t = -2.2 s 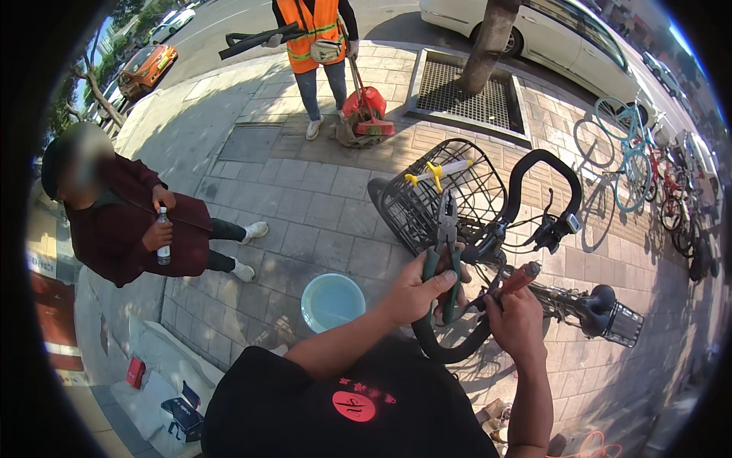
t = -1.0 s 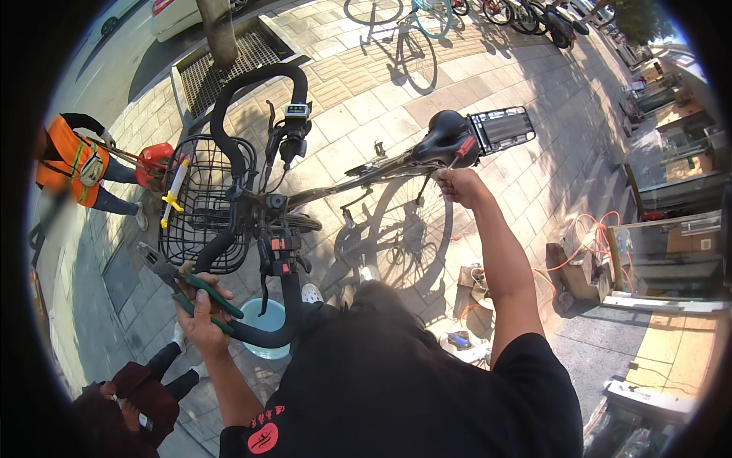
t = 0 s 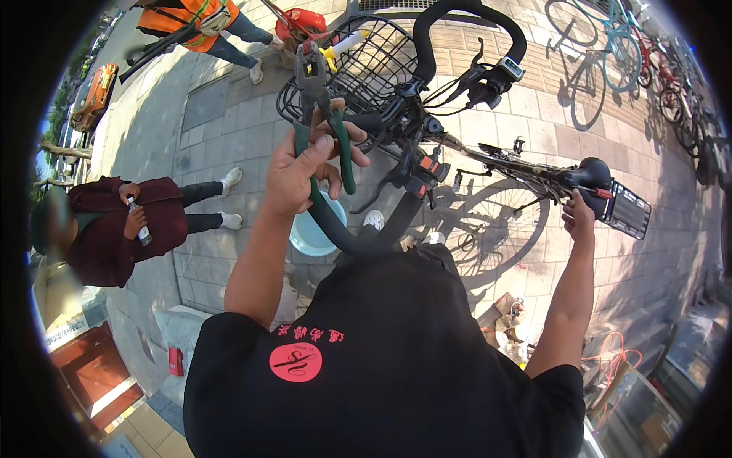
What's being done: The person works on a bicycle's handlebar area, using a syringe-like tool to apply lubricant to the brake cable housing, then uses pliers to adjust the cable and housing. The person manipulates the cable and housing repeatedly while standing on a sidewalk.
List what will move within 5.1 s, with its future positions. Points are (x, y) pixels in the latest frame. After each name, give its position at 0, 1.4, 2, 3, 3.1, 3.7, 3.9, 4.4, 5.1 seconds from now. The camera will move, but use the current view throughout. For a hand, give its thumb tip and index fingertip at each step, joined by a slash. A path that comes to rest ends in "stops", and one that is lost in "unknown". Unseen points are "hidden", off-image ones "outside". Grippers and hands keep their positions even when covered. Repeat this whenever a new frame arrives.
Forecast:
green-handled pliers: (317, 112) (438, 147) (465, 180) (430, 265) (427, 265) (395, 240) (395, 236) (404, 245) (400, 245)
black bicycle with front basket: (467, 150) (421, 145) (394, 133) (439, 154) (441, 147) (442, 136) (443, 134) (454, 133) (452, 129)
left hand: (323, 136)/(338, 105) (417, 156)/(416, 145) (346, 163)/(353, 147) (392, 250)/(394, 241) (391, 253)/(394, 244) (381, 239)/(377, 223) (382, 232)/(376, 219) (385, 239)/(381, 229) (378, 244)/(371, 230)
right hand: (574, 188)/(565, 200) (430, 204)/(414, 184) (476, 230)/(469, 204) (410, 310)/(411, 278) (408, 309)/(409, 277) (367, 271)/(376, 236) (364, 268)/(374, 233) (382, 276)/(385, 252) (375, 271)/(374, 261)

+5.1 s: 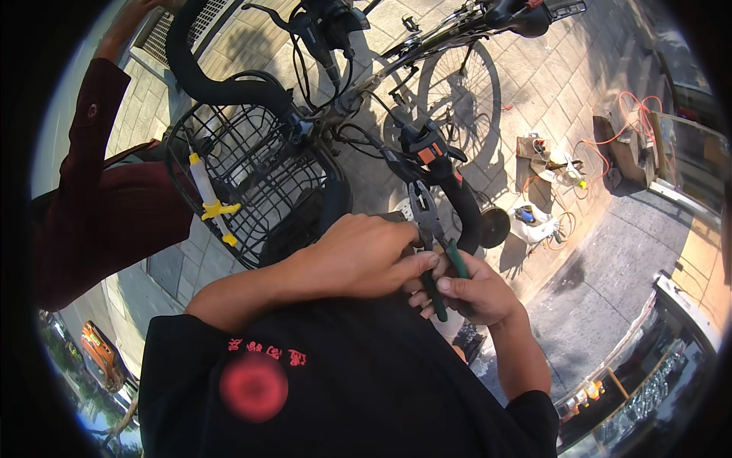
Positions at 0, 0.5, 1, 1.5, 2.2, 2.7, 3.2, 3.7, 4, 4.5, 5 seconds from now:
green-handled pliers: (435, 238) (439, 241) (442, 242) (446, 240) (444, 242) (447, 240) (449, 239) (455, 235) (443, 243) (445, 240) (436, 245)
left hand: (420, 260)/(399, 250) (440, 248)/(441, 248) (436, 247)/(441, 246) (438, 247)/(443, 245) (440, 249)/(445, 248) (437, 249)/(444, 247) (441, 246)/(445, 245) (448, 242)/(457, 239) (430, 250)/(438, 246) (437, 247)/(445, 247) (428, 250)/(435, 250)
right hand: (440, 283)/(428, 271) (453, 290)/(427, 267) (453, 290)/(429, 271) (441, 292)/(452, 287) (457, 282)/(441, 280) (456, 287)/(446, 278) (444, 294)/(466, 283) (461, 282)/(473, 275) (445, 290)/(434, 282) (437, 297)/(453, 287) (436, 290)/(422, 290)

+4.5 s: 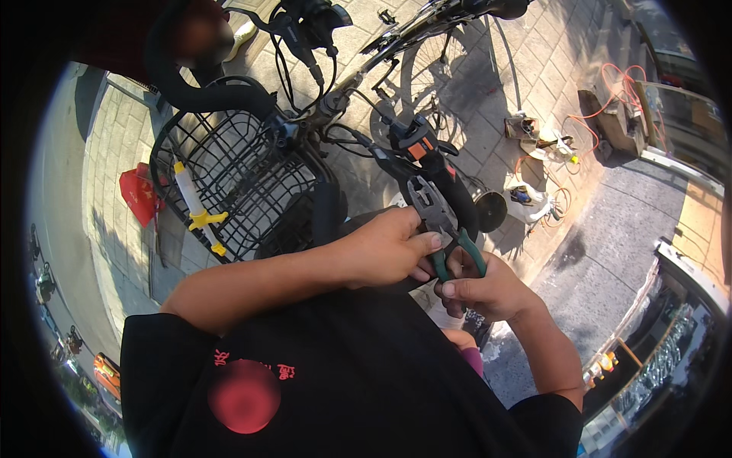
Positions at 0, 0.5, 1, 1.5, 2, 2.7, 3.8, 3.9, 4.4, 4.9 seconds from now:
green-handled pliers: (447, 231) (438, 237) (456, 245) (471, 224) (462, 203) (476, 152) hidden hidden hidden hidden
black bicycle with front basket: (351, 82) (348, 84) (369, 89) (455, 149) (478, 144) (470, 93) (443, 76) (453, 87) (473, 95) (452, 65)
left hand: (440, 239)/(447, 238) (431, 244)/(437, 242) (431, 266)/(421, 254) (394, 262)/(353, 247) (404, 247)/(372, 240) (384, 249)/(370, 249) (332, 267)/(326, 259) (332, 261)/(329, 252) (324, 268)/(327, 257) (337, 276)/(337, 274)
right hand: (445, 289)/(460, 278) (444, 283)/(429, 284) (471, 286)/(457, 285) (470, 242)/(473, 244) (466, 217)/(473, 211) (482, 149)/(479, 153) (521, 163)/(517, 167) (528, 171)/(524, 175) (512, 137)/(506, 139) (529, 65)/(521, 65)

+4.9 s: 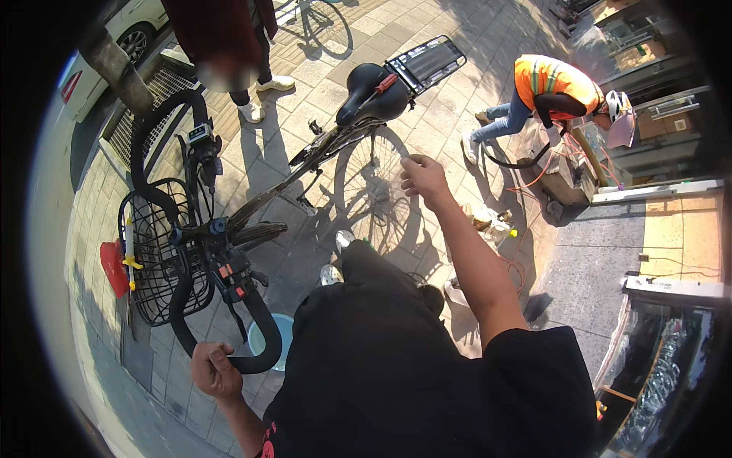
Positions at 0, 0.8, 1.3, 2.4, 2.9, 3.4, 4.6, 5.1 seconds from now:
red-handled screwdriver: (381, 88) (381, 94) (299, 146) (215, 211) (162, 251) (158, 267) (153, 320) (155, 320)
left hand: (212, 347)/(220, 349) (225, 343)/(222, 346) (231, 345)/(229, 349) (225, 298)/(227, 284) (227, 296)/(229, 282) (228, 294)/(231, 280) (227, 296)/(222, 286) (216, 291)/(186, 278)
right hand: (403, 160)/(404, 161) (385, 82)/(386, 87) (310, 117)/(307, 121) (204, 189)/(221, 150) (162, 248)/(143, 194) (167, 266)/(134, 222) (160, 330)/(137, 312) (143, 354)/(148, 336)

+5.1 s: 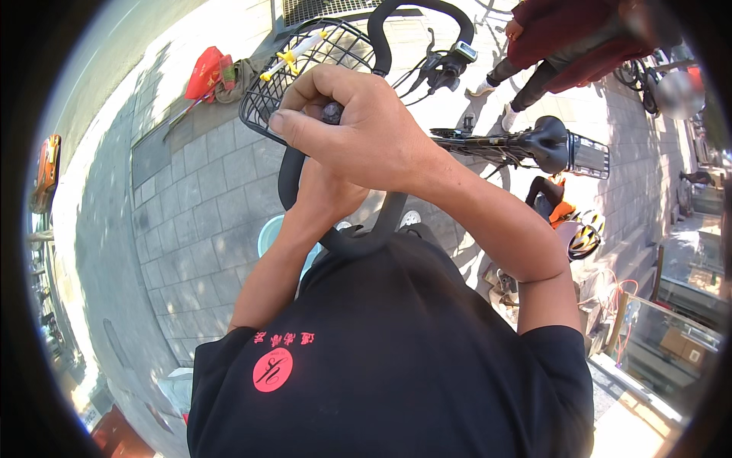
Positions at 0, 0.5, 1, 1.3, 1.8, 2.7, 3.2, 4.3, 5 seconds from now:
red-handled screwdriver: (331, 114) (347, 105) (349, 116) (353, 89) (347, 88) (354, 75) (362, 69) (433, 92) (431, 174)
left hand: (379, 157)/(369, 121) (374, 160)/(368, 143) (380, 160)/(371, 143) (383, 162)/(374, 151) (384, 160)/(375, 155) (381, 149)/(372, 143) (378, 148)/(371, 144) (381, 157)/(371, 146) (368, 142)/(373, 121)
right hand: (281, 123)/(298, 118) (297, 130)/(303, 83) (298, 166)/(290, 122) (286, 114)/(292, 79) (286, 118)/(291, 93) (288, 85)/(301, 71) (297, 72)/(307, 68) (449, 45)/(444, 55) (438, 192)/(422, 174)

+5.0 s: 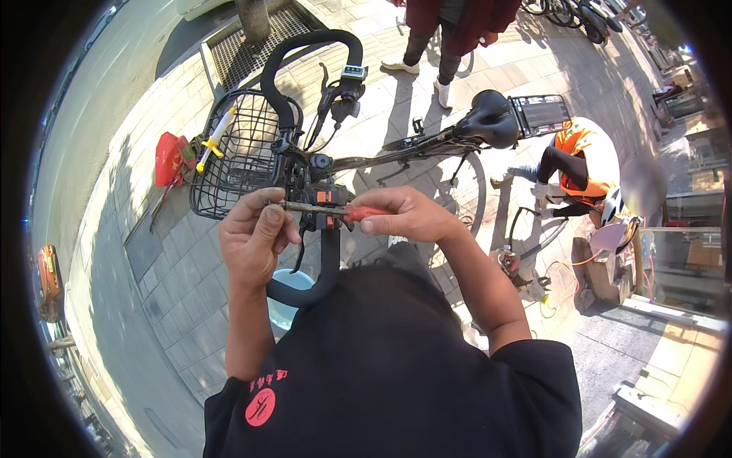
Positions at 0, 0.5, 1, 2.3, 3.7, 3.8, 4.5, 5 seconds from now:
red-handled screwdriver: (347, 212) (460, 127) (493, 118) (491, 122) (470, 128) stops
white and yellow syringe: (215, 139) (215, 139) (215, 139) (215, 139) (246, 38) (257, 13) (339, 77) (355, 29)
left hand: (273, 209)/(277, 186) (230, 240)/(220, 222) (214, 268)/(201, 259) (200, 224)/(194, 214) (152, 116)/(147, 129) (155, 123)/(152, 132) (192, 148)/(195, 151) (253, 100)/(213, 76)
right hand: (362, 225)/(348, 211) (456, 136)/(449, 129) (490, 111)/(489, 119) (500, 113)/(503, 123) (211, 108)/(216, 75) (226, 110)/(236, 89) (261, 178)/(254, 95) (327, 106)/(270, 105)

